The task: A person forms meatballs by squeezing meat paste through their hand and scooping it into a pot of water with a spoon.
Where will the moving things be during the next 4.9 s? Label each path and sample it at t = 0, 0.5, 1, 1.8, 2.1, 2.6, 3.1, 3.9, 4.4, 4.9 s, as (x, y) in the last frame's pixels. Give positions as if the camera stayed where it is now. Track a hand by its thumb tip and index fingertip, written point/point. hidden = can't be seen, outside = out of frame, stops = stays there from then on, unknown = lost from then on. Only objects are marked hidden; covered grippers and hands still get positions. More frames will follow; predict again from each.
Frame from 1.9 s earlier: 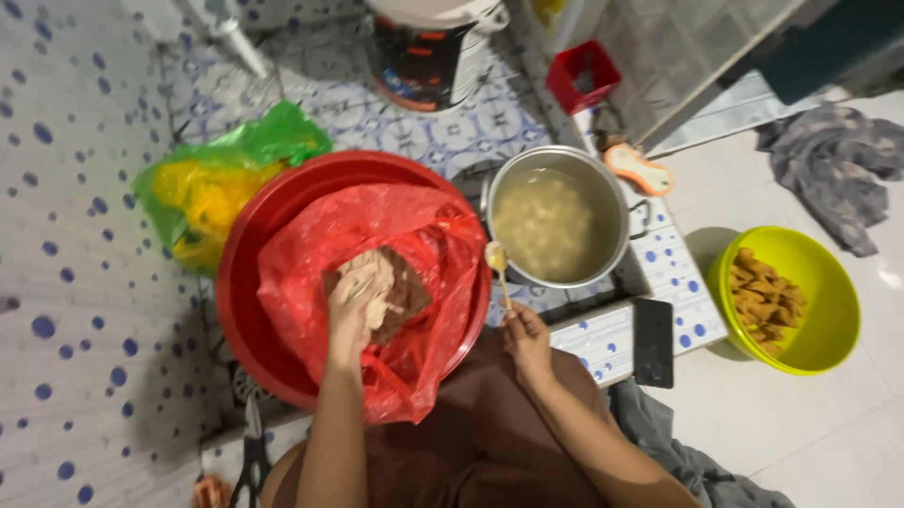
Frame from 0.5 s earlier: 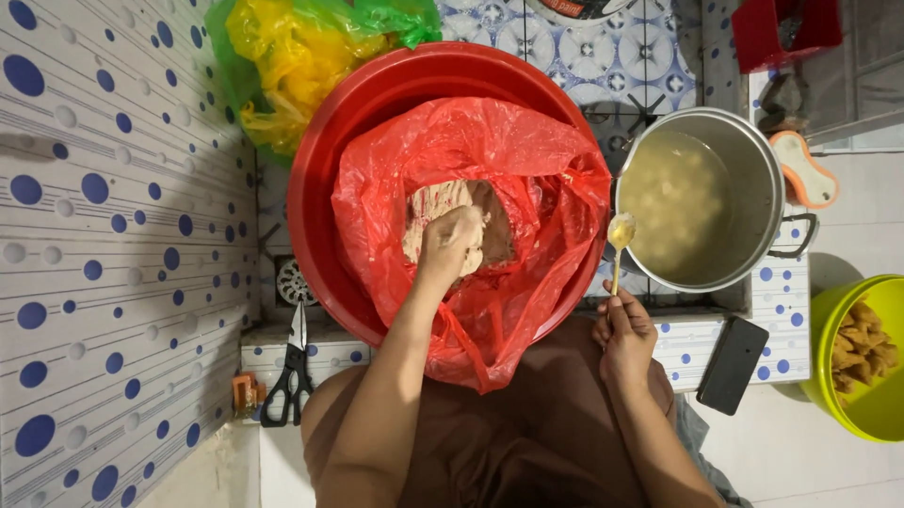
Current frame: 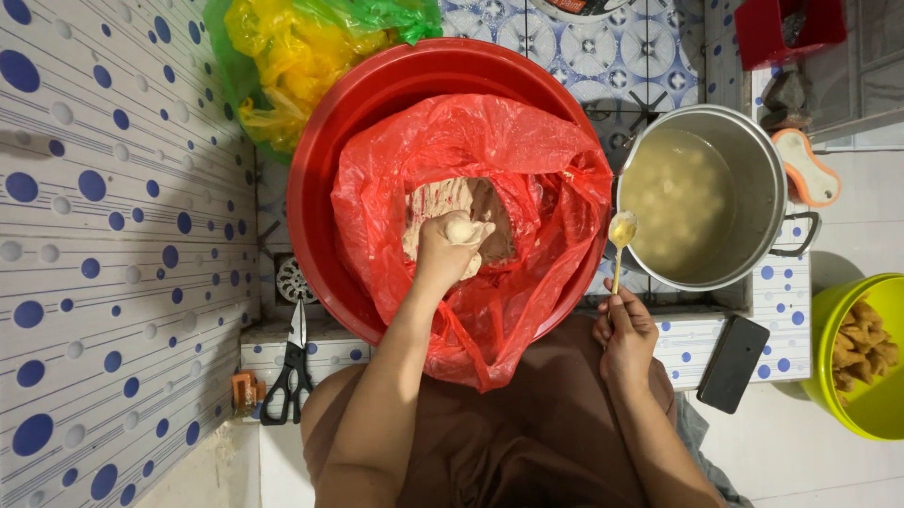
gold metal spoon: (619, 250) (619, 249) (617, 250) (619, 248) (618, 249) (617, 248) (618, 247) (519, 229) (501, 229) (493, 243)
left hand: (488, 228)/(475, 234) (504, 232)/(488, 211) (502, 233)/(482, 222) (514, 243)/(482, 226) (496, 223)/(487, 218) (506, 236)/(486, 239) (508, 239)/(495, 218) (506, 241)/(484, 215) (487, 233)/(470, 230) (476, 241)/(470, 229)
right hand: (618, 296)/(612, 280) (618, 295)/(611, 279) (617, 296)/(610, 280) (618, 293)/(610, 277) (618, 294)/(611, 278) (617, 294)/(611, 278) (618, 295)/(610, 278) (560, 270)/(544, 252) (543, 264)/(528, 256) (531, 280)/(522, 271)

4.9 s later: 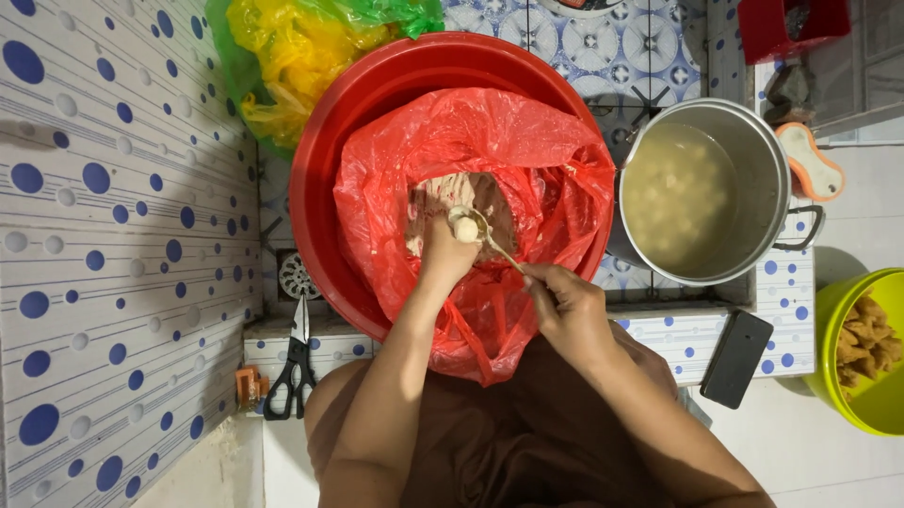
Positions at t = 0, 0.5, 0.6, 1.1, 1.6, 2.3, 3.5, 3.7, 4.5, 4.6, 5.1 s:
gold metal spoon: (493, 244) (644, 217) (689, 209) (736, 203) (523, 275) (568, 322) (734, 341) (819, 316) outside outside outside
handful of meat paste: (455, 231) (462, 226) (463, 229) (465, 230) (470, 251) (466, 248) (543, 466) (522, 453) outside outside outside
pale meatball: (465, 229) (635, 183) (677, 180) hidden hidden hidden hidden hidden hidden hidden hidden
left hand: (477, 242)/(471, 230) (487, 232)/(475, 236) (490, 231)/(474, 238) (492, 225)/(476, 239) (459, 199)/(449, 210) (478, 218)/(474, 232) (569, 433)/(536, 453) (528, 454)/(522, 415) outside outside outside
right hand: (532, 280)/(522, 271) (673, 257)/(665, 258) (705, 248)/(705, 243) (743, 242)/(738, 230) (556, 308)/(548, 299) (605, 358)/(592, 350) (738, 385)/(726, 376) (787, 362)/(789, 344) outside outside outside

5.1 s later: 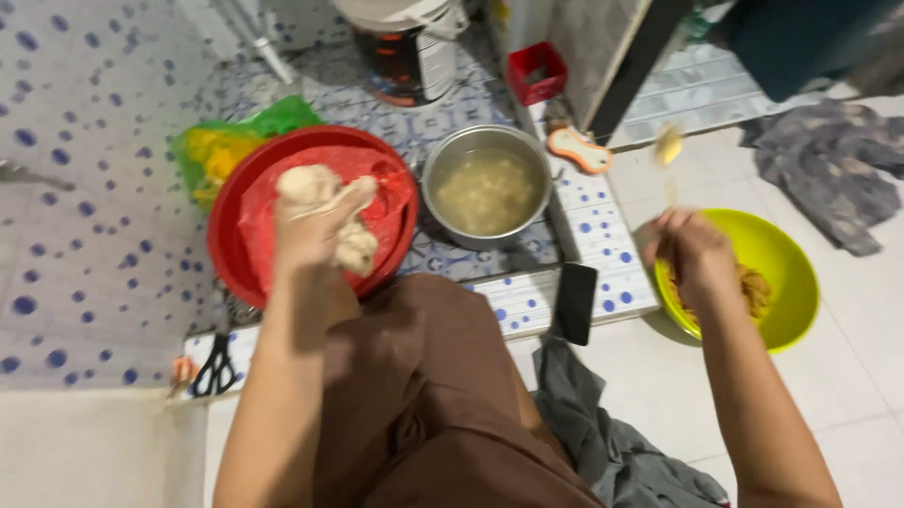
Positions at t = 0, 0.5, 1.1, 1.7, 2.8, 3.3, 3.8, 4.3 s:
gold metal spoon: (670, 167) (489, 238) (376, 213) (457, 203) (398, 213) (308, 205) (280, 200) (296, 210)
handful of meat paste: (333, 214) (276, 195) (274, 206) (264, 217) (295, 227) (293, 241) (314, 240) (327, 242)
left hand: (360, 186)/(319, 203) (264, 169)/(289, 201) (308, 196)/(290, 195) (299, 202)/(274, 201) (312, 220)/(308, 208) (298, 223)/(304, 232) (334, 233)/(323, 220) (342, 234)/(339, 229)
right hand: (678, 223)/(661, 221) (510, 271)/(502, 275) (393, 245)/(385, 250) (475, 238)/(468, 242) (415, 247)/(414, 243) (336, 227)/(327, 219) (318, 216)/(304, 209) (327, 227)/(315, 222)

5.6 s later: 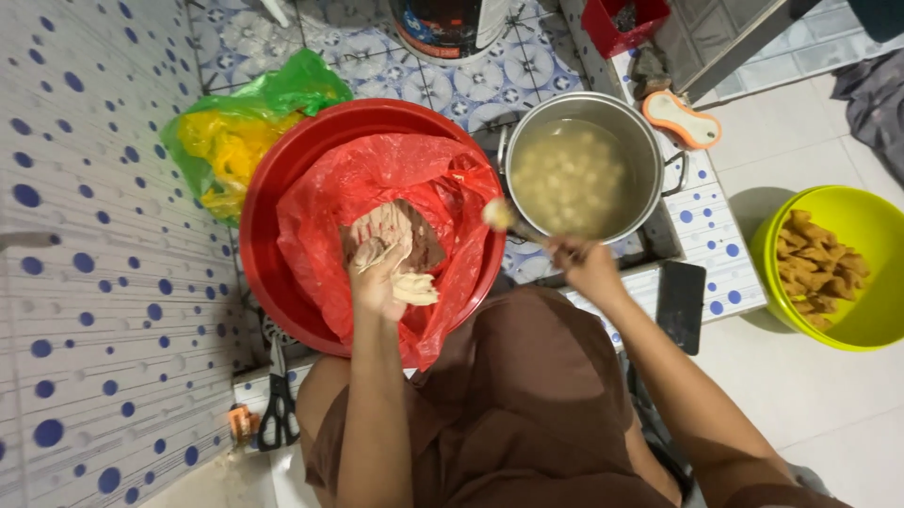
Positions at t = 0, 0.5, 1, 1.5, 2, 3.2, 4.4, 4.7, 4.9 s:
gold metal spoon: (520, 230) (456, 293) (463, 271) (480, 245) (477, 245) (473, 245) (469, 246) stops
handful of meat paste: (400, 279) (414, 272) (376, 267) (362, 280) (381, 277) (386, 283) (397, 284) (386, 283) (393, 285)
left hand: (413, 234)/(388, 248) (436, 251)/(429, 252) (392, 249)/(372, 249) (347, 254)/(369, 262) (399, 260)/(386, 268) (394, 262)/(400, 268) (424, 281)/(407, 270) (418, 265)/(397, 278) (408, 262)/(405, 262)
right hand: (560, 255)/(547, 248) (491, 304)/(480, 301) (493, 300)/(484, 288) (501, 277)/(495, 266) (497, 279)/(491, 265) (493, 278)/(488, 266) stops

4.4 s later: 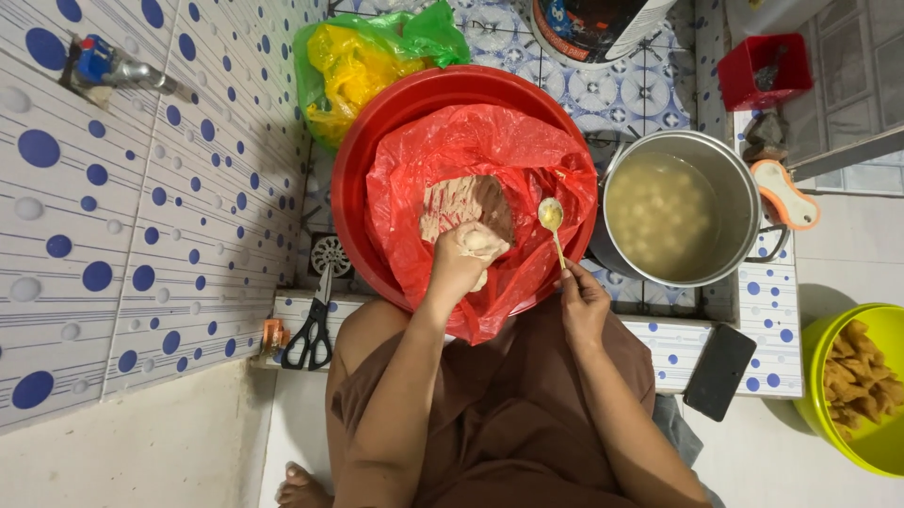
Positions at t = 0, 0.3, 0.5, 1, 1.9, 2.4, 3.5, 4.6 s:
gold metal spoon: (555, 234) (558, 235) (557, 234) (517, 236) (554, 244) (680, 206) (537, 281) (567, 248)
handful of meat paste: (479, 247) (476, 241) (477, 246) (483, 252) (469, 237) (467, 237) (507, 245) (482, 242)
pale meatball: hidden hidden hidden (480, 242) (533, 219) (670, 186) hidden hidden
left hand: (506, 252)/(493, 237) (513, 234)/(488, 240) (499, 229)/(495, 228) (513, 252)/(495, 244) (492, 240)/(485, 245) (490, 240)/(481, 246) (528, 244)/(535, 240) (517, 246)/(497, 249)
right hand: (566, 274)/(564, 260) (569, 276)/(567, 261) (571, 276)/(568, 261) (561, 273)/(547, 263) (587, 279)/(577, 268) (689, 228)/(684, 222) (567, 297)/(555, 293) (578, 283)/(574, 269)

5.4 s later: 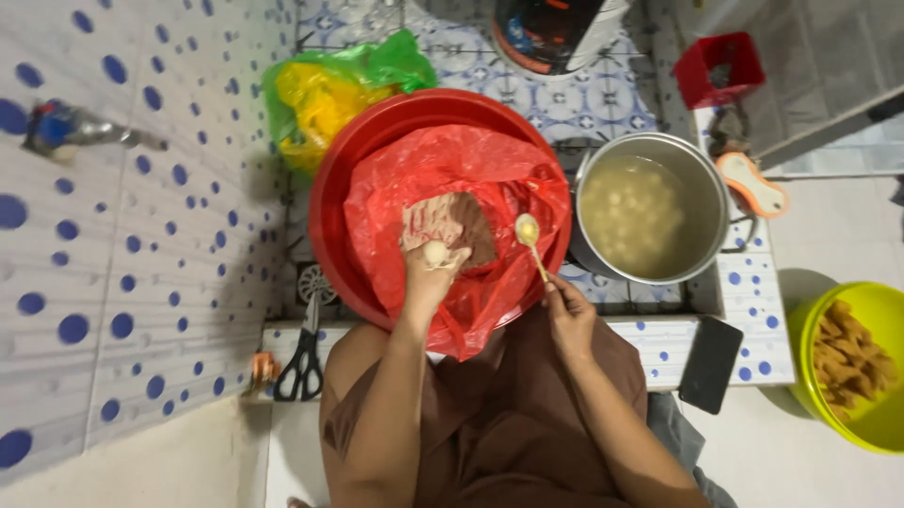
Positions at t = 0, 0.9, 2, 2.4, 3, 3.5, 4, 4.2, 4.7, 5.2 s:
gold metal spoon: (535, 250) (528, 249) (527, 249) (528, 250) (501, 250) (471, 255) (479, 275) (515, 264) (626, 226) (626, 217)
pale meatball: hidden hidden hidden hidden hidden (447, 256) (456, 258) (494, 244) (613, 210) hidden
left hand: (467, 248)/(451, 255) (483, 256)/(461, 253) (478, 254)/(467, 246) (478, 260)/(461, 261) (484, 267)/(465, 246) (481, 266)/(469, 249) (462, 271)/(460, 261) (469, 263)/(464, 263) stops
right hand: (548, 288)/(546, 275) (543, 286)/(540, 273) (542, 286)/(539, 273) (543, 285)/(540, 274) (540, 287)/(525, 275) (521, 286)/(502, 277) (517, 304)/(503, 295) (550, 292)/(539, 284) (642, 249)/(638, 242) (643, 243)/(636, 235)

